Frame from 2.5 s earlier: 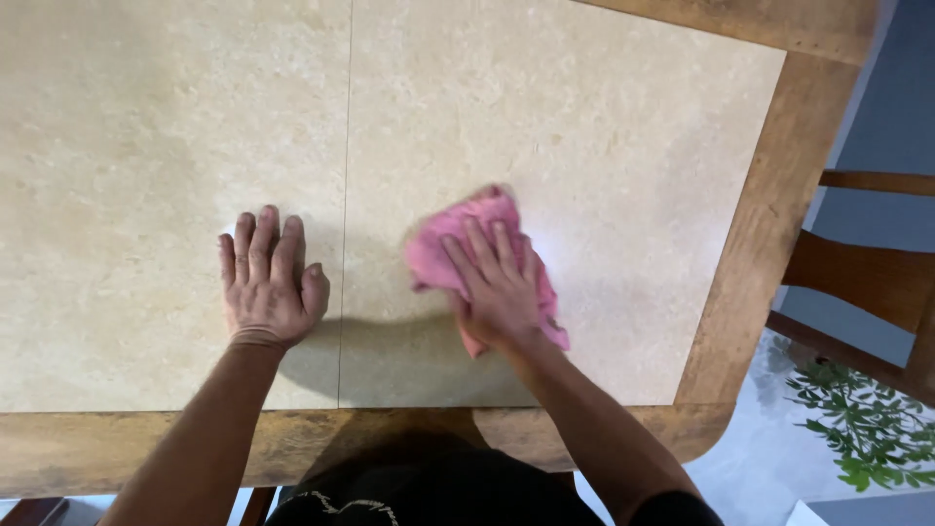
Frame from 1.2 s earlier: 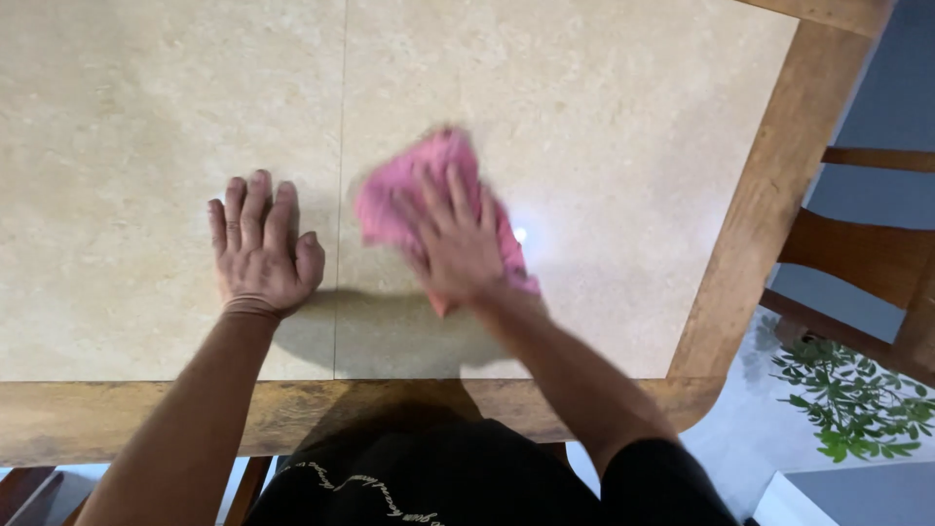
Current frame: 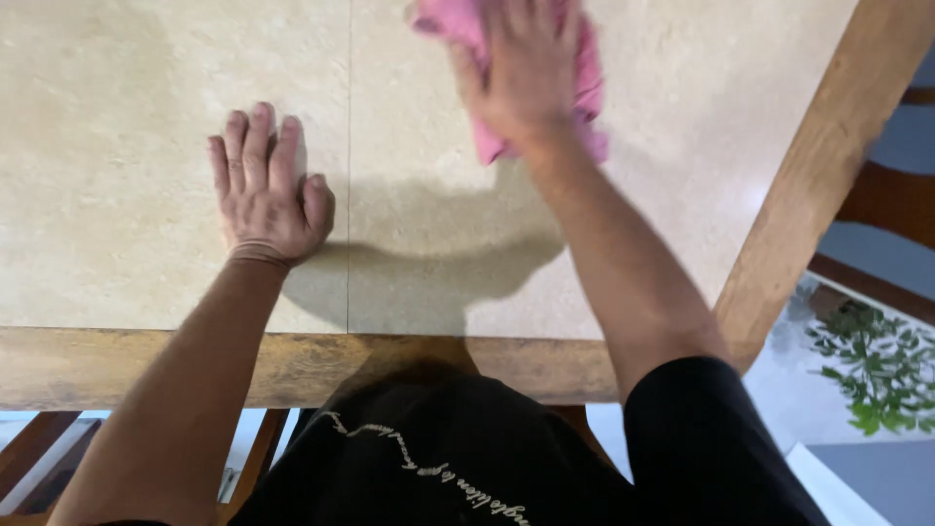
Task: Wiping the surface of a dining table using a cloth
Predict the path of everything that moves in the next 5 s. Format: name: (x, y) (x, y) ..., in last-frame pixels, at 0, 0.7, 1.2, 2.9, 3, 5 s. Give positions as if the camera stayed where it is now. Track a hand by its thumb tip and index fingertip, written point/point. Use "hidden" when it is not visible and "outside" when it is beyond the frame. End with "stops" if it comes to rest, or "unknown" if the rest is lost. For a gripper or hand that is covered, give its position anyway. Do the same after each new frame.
pink cloth: (523, 61) (582, 201) (577, 100) (563, 358) (620, 360) outside
right hand: (451, 36)/outside (545, 197)/(578, 145) (501, 91)/(536, 47) (528, 365)/(569, 329) (592, 350)/(640, 326) outside

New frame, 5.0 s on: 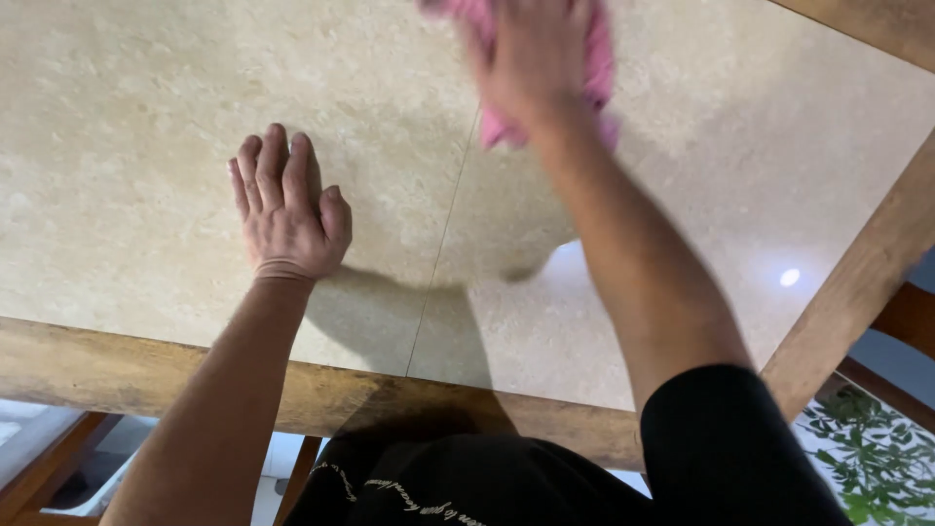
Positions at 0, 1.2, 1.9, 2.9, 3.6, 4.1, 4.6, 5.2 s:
pink cloth: (538, 56) outside (730, 130) (428, 190) (535, 177) (401, 327) (553, 384) (396, 332)
right hand: (444, 61)/(473, 18) outside/(496, 6) (699, 117)/(762, 76) (378, 216)/(373, 154) (482, 169)/(504, 137) (358, 339)/(368, 292) (526, 368)/(556, 337) (352, 344)/(372, 295)

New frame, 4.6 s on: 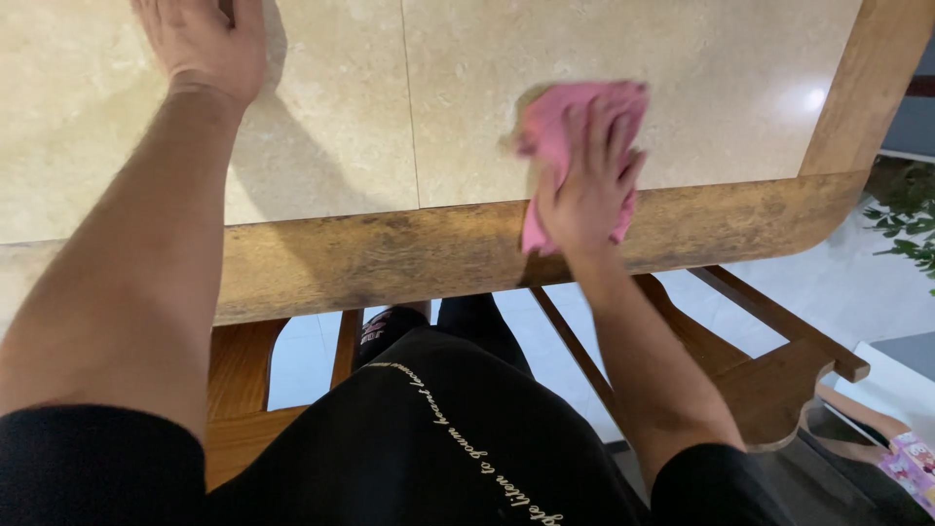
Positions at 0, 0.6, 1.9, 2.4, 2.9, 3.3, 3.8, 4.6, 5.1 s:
pink cloth: (581, 161) (382, 146) outside outside outside outside (299, 42) (291, 140) outside
right hand: (545, 152)/(569, 105) (336, 174)/(338, 104) (290, 7)/outside outside outside (268, 37)/outside unknown

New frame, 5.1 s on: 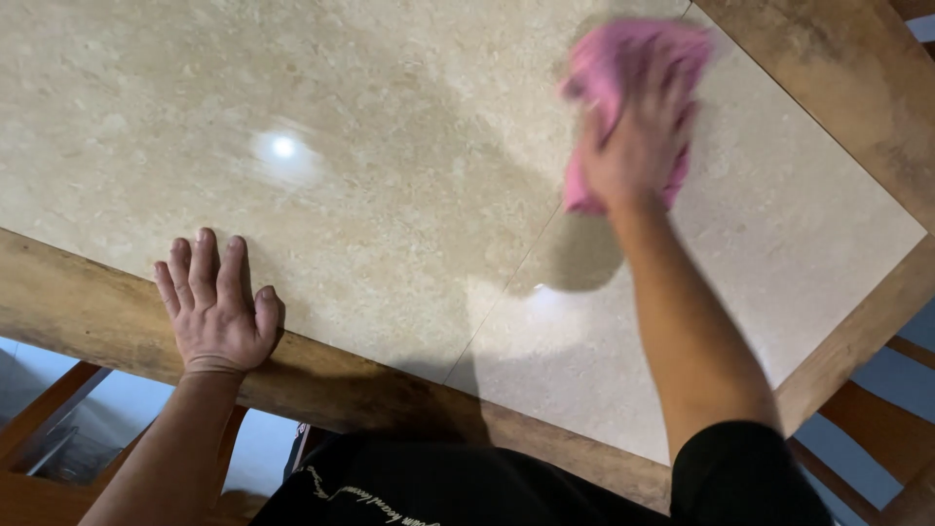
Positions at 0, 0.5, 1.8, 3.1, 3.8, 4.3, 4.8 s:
pink cloth: (636, 110) (615, 24) (513, 98) hidden (527, 294) (513, 207) (495, 89)
right hand: (593, 104)/(649, 49) (563, 25)/outside (461, 59)/(467, 60) unknown

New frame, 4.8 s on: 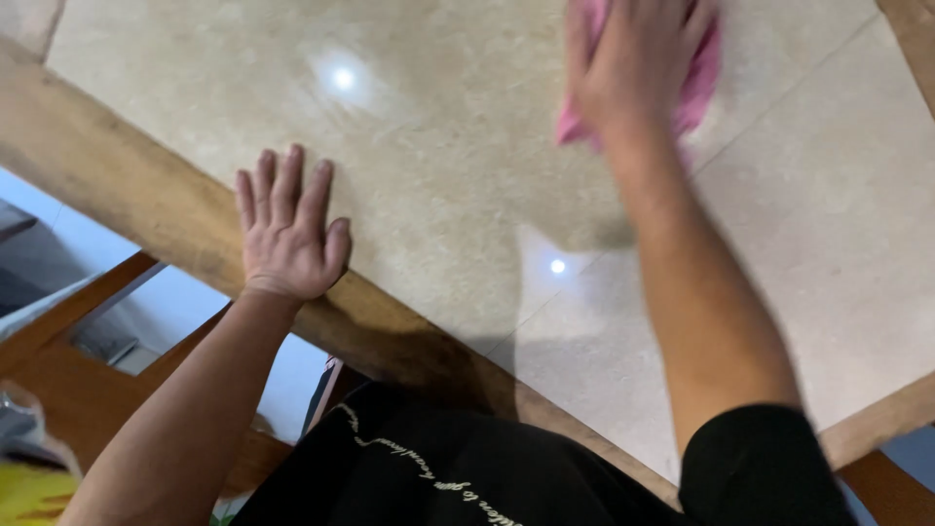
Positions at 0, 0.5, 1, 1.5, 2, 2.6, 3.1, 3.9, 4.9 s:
pink cloth: (643, 61) (445, 265) (548, 393) (428, 343) (490, 381) (81, 109) (353, 307) outside (390, 273)
left hand: (344, 221)/(323, 160) (340, 215)/(329, 156) (336, 211)/(326, 158) (279, 215)/(294, 195) (100, 182)/(120, 166) outside outside outside outside
right hand: (574, 5)/outside (407, 279)/(414, 228) (534, 381)/(584, 361) (388, 346)/(409, 299) (460, 361)/(501, 340) (27, 131)/(2, 59) (315, 302)/(345, 258) outside (395, 243)/(450, 275)

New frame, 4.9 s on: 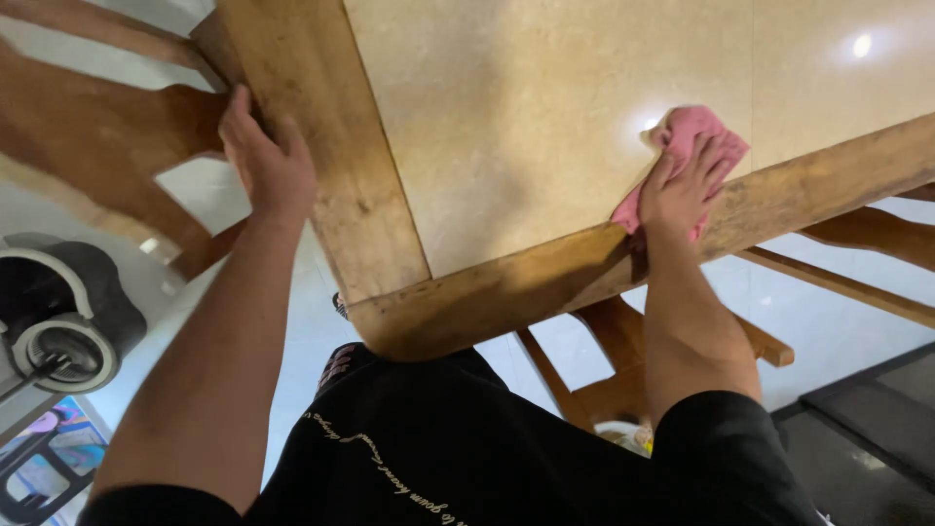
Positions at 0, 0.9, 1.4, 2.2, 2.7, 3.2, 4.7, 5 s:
pink cloth: (682, 172) (469, 275) (711, 116) (417, 196) (680, 121) (673, 32) outside (405, 128)
left hand: (280, 117)/(238, 88) (241, 52)/(241, 75) (244, 57)/(242, 72) (244, 46)/(244, 62) (246, 50)/(240, 65) (246, 49)/(245, 58) (253, 54)/(243, 58) (259, 57)/(239, 56)
right hand: (674, 149)/(714, 132) (440, 296)/(435, 250) (708, 88)/(744, 82) (382, 218)/(387, 167) (660, 105)/(698, 81) (665, 2)/outside outside (372, 153)/(364, 91)

